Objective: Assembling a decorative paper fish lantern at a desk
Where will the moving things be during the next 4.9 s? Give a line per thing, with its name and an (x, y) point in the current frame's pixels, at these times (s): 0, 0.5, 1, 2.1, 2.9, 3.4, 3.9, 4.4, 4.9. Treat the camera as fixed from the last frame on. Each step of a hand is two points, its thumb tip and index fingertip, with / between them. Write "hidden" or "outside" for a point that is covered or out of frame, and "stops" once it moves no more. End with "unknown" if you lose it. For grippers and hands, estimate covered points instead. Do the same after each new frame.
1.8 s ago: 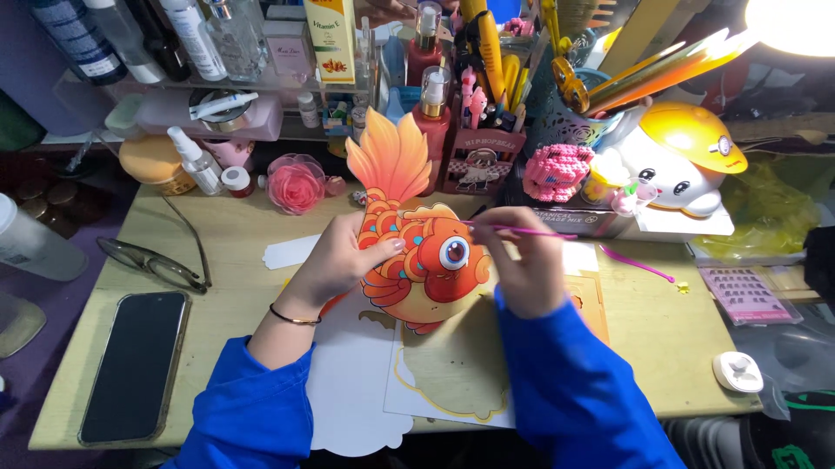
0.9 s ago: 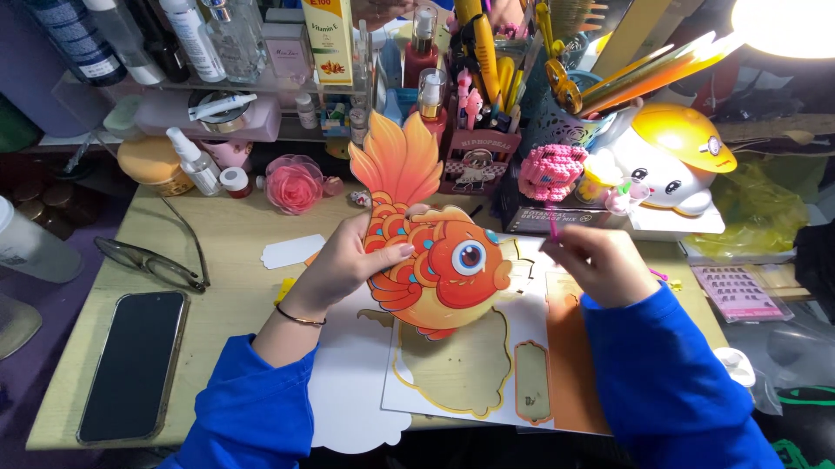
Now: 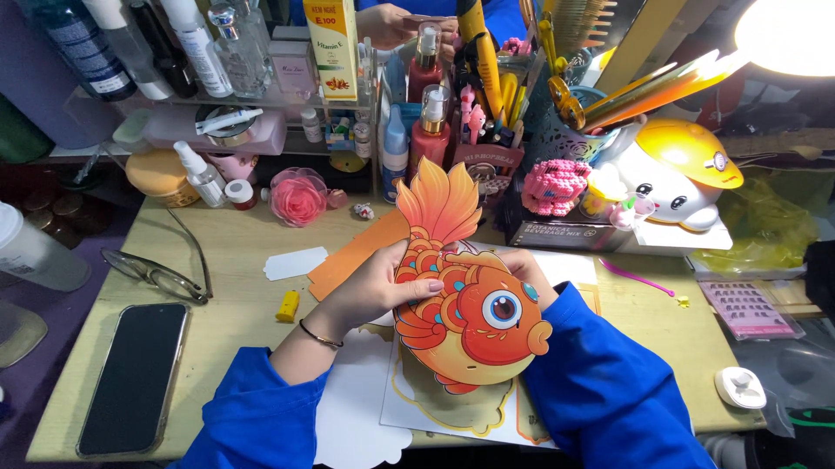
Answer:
orange paper fish cutout: (463, 302) (463, 303) (449, 282) (411, 237) (415, 222) (425, 220) (436, 215) (437, 217) (421, 209)
pink plastic stick tool: (499, 244) (460, 246) (445, 221) (537, 341) (503, 214) (483, 264) (468, 288) (469, 291) (523, 278)
white die-cut cardboard sheet: (457, 397) (457, 397) (457, 397) (475, 348) (462, 353) stops
left hand: (448, 284)/(454, 264) (449, 283)/(454, 264) (427, 262)/(429, 234) (377, 220)/(375, 182) (391, 210)/(394, 199) (398, 214)/(397, 212) (399, 224)/(399, 227) (400, 232)/(401, 234) (381, 204)/(383, 201)
right hand: (465, 293)/(463, 288) (460, 288)/(455, 269) (437, 268)/(434, 254) (514, 380)/(517, 319) (539, 210)/(494, 184) (435, 264)/(435, 251) (426, 266)/(439, 274) (426, 265)/(436, 275) (503, 233)/(485, 223)

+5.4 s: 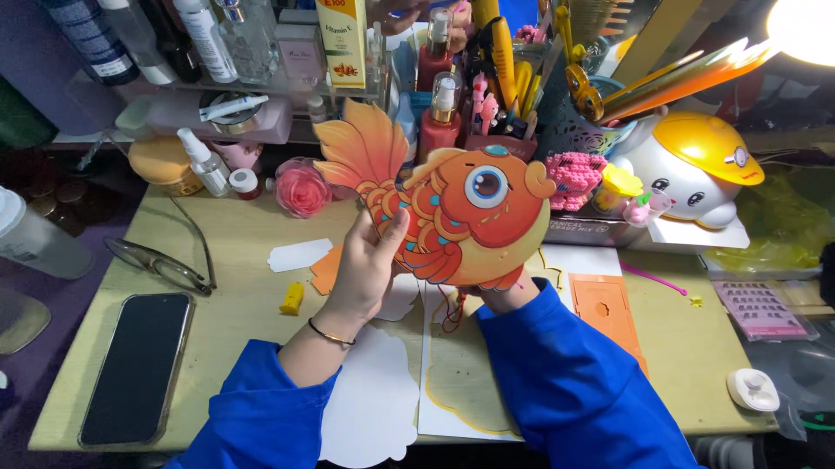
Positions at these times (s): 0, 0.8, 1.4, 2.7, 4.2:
orange paper fish cutout: (457, 211) (477, 248) (465, 233) (405, 183) (418, 214)
pink plastic stick tool: hidden hidden hidden (553, 236) (502, 265)
left hand: (400, 208)/(390, 229) (424, 232)/(422, 210) (405, 224)/(407, 206) (420, 226)/(410, 201) (438, 257)/(425, 227)
right hand: (515, 215)/(499, 214) (517, 277)/(512, 275) (475, 224)/(477, 223) (585, 209)/(518, 183) (452, 268)/(459, 273)

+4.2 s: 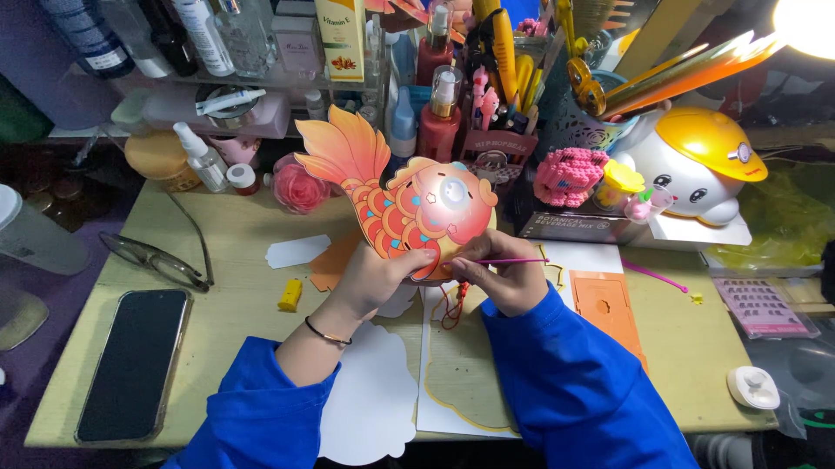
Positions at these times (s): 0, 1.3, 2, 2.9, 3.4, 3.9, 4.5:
orange paper fish cutout: (417, 208) (434, 197) (421, 183) (421, 216) (409, 217) (417, 212) (436, 216)
pink plastic stick tool: (502, 261) (514, 278) (517, 267) (538, 237) (523, 246) (531, 240) (545, 226)
left hand: (437, 252)/(425, 222) (445, 241)/(438, 218) (433, 227)/(431, 208) (411, 227)/(412, 199) (386, 191)/(389, 192) (398, 198)/(397, 211) (390, 214)/(385, 214)
right hand: (451, 263)/(458, 268) (456, 262)/(457, 263) (463, 247)/(464, 249) (489, 216)/(491, 211) (467, 251)/(470, 241) (477, 236)/(480, 224) (512, 204)/(510, 208)

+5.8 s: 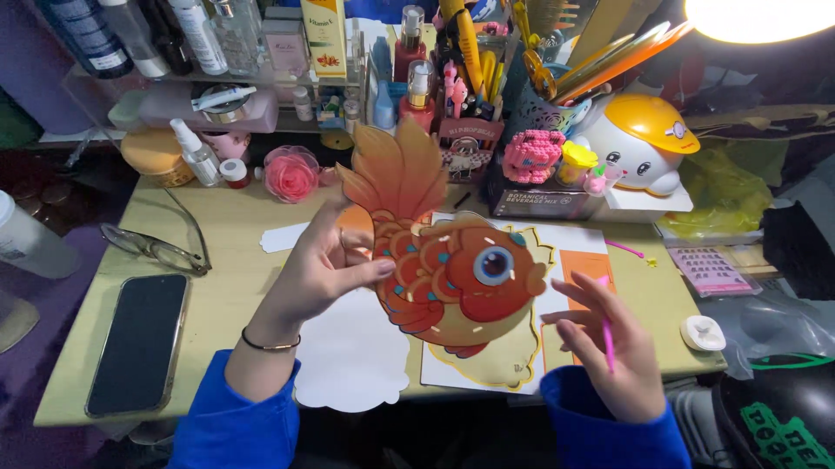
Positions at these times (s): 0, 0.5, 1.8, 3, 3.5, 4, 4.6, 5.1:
orange paper fish cutout: (446, 274) (458, 296) (409, 259) (419, 265) (458, 280) stops
orange paper fish cutout: (352, 345) (352, 345) (352, 345) (435, 409) (519, 222) (441, 223) (432, 227) (427, 252)
pink plastic stick tool: (608, 332) (595, 338) (628, 384) (622, 424) (645, 265) (522, 234) (566, 225) (515, 224)
left hand: (389, 267)/(370, 203) (400, 276)/(397, 281) (355, 232)/(357, 231) (380, 251)/(373, 250) (381, 182)/(399, 212) (427, 204)/(429, 188) (414, 207)/(421, 186) (407, 239)/(422, 208)
right hand: (565, 326)/(570, 281) (556, 323)/(553, 324) (579, 386)/(594, 348) (559, 451)/(522, 418) (595, 235)/(605, 232) (484, 203)/(487, 198) (552, 187)/(521, 188) (486, 213)/(482, 201)

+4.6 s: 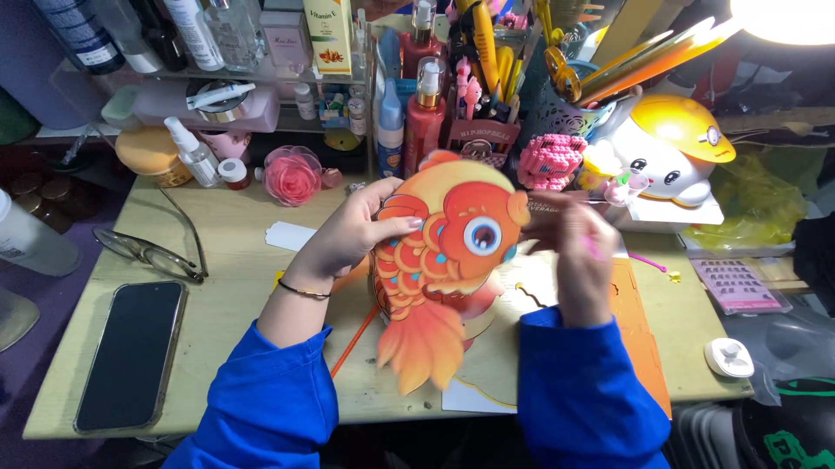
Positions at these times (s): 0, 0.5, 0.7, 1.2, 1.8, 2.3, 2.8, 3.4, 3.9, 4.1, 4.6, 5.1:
orange paper fish cutout: (444, 241) (437, 267) (443, 272) (440, 275) (443, 273) (442, 294) (442, 299) (433, 241) (430, 249) stops
pink plastic stick tool: (591, 244) (535, 240) (525, 245) (502, 262) (578, 257) (548, 267) (547, 283) (557, 255) (542, 258) (569, 254) (523, 251) (518, 247)
left hand: (425, 221)/(432, 197) (416, 253)/(433, 219) (444, 240)/(459, 218) (443, 239)/(458, 221) (436, 234)/(452, 218) (441, 248)/(449, 242) (447, 254)/(455, 248) (415, 202)/(417, 199) (427, 224)/(429, 220) (425, 222)/(427, 215) (422, 226)/(430, 206) (424, 227)/(433, 208)
right hand: (578, 202)/(541, 200) (503, 228)/(498, 213) (481, 230)/(484, 220) (475, 237)/(477, 238) (551, 215)/(538, 196) (494, 254)/(470, 217) (478, 257)/(473, 236) (513, 217)/(492, 214) (509, 217)/(496, 206) (576, 210)/(537, 180) (478, 231)/(479, 223) (478, 233)/(477, 226)

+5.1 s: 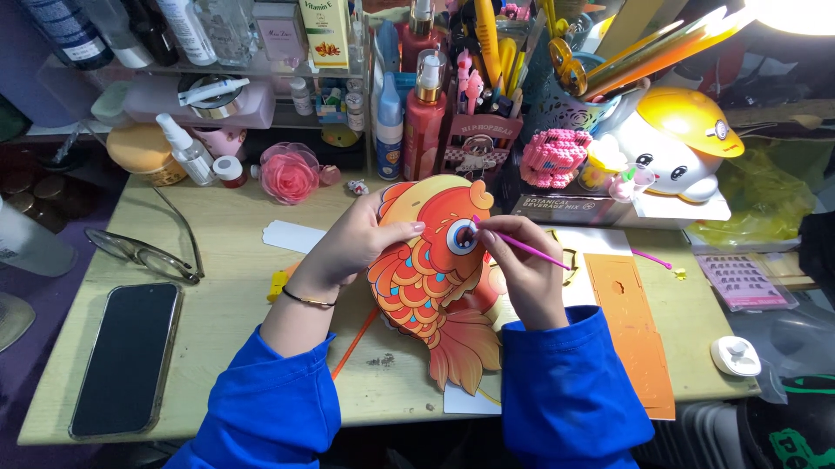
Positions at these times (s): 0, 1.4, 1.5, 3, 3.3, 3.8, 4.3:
orange paper fish cutout: (428, 251) (429, 253) (428, 253) (446, 267) stops
pink plastic stick tool: (523, 245) (525, 242) (524, 244) (537, 281) stops
right hand: (482, 231)/(481, 224) (486, 231)/(490, 226) (492, 230)/(494, 227) (497, 232)/(493, 223) stops

